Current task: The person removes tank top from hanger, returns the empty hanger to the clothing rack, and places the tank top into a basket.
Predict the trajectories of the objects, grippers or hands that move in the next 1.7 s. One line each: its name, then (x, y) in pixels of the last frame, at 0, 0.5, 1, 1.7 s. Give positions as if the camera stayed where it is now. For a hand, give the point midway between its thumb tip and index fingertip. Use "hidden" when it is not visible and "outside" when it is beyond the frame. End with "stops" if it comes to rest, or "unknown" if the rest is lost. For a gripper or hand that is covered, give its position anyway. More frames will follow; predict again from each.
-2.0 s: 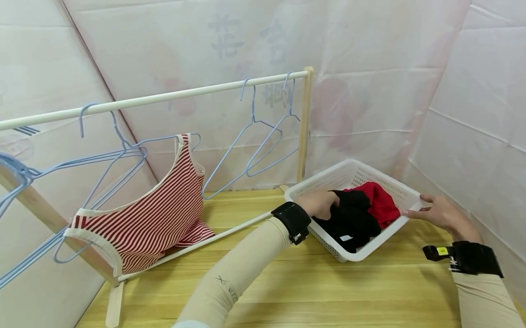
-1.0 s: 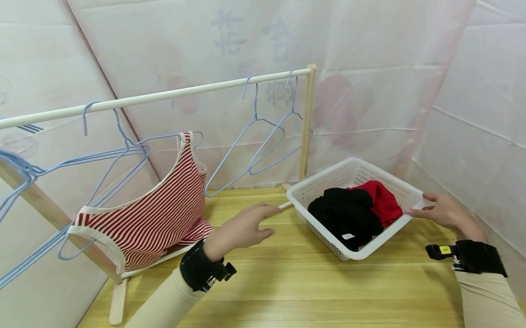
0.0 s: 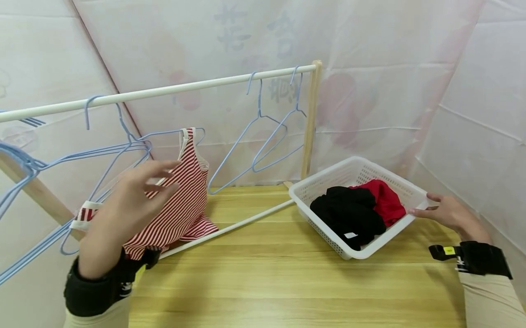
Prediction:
red and white striped tank top: (168, 216) (168, 216) (162, 209) (173, 196)
light blue wire hanger: (134, 164) (134, 164) (135, 159) (163, 142)
left hand: (180, 178) (126, 144) (125, 137) (158, 115)

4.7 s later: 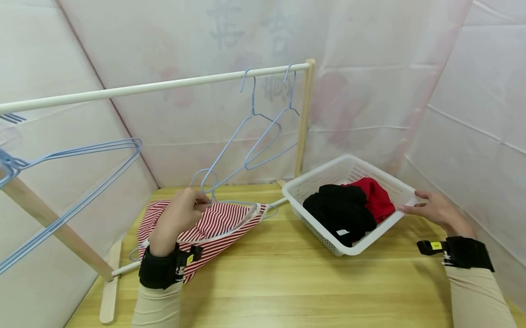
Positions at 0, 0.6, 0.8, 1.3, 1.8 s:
right hand: (418, 199) (418, 200) (418, 200) (417, 195) (369, 188)

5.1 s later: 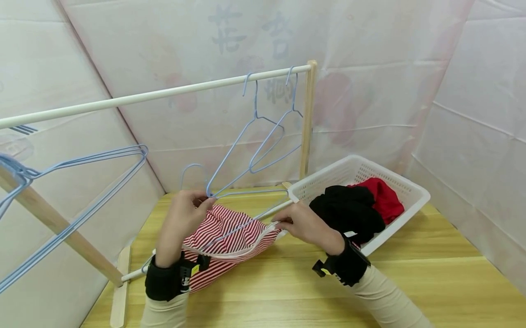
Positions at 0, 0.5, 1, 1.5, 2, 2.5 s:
light blue wire hanger: (219, 217) (228, 213) (222, 206) (219, 188) (212, 172) (211, 162)
left hand: (216, 203) (229, 201) (221, 189) (216, 174) (214, 153) (216, 143)
right hand: (277, 228) (271, 238) (269, 247) (268, 260) stops

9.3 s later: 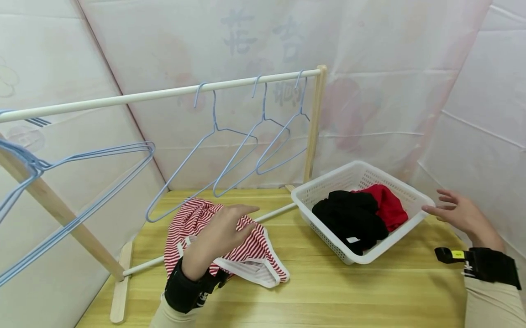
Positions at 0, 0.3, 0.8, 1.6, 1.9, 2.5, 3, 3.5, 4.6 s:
red and white striped tank top: (235, 250) (235, 250) (235, 250) (235, 250) (235, 250) (235, 250) (231, 241) (227, 241) (235, 234)
left hand: (261, 220) (259, 220) (254, 220) (235, 219) (230, 222) (224, 236) (219, 237) (212, 241) (209, 223)

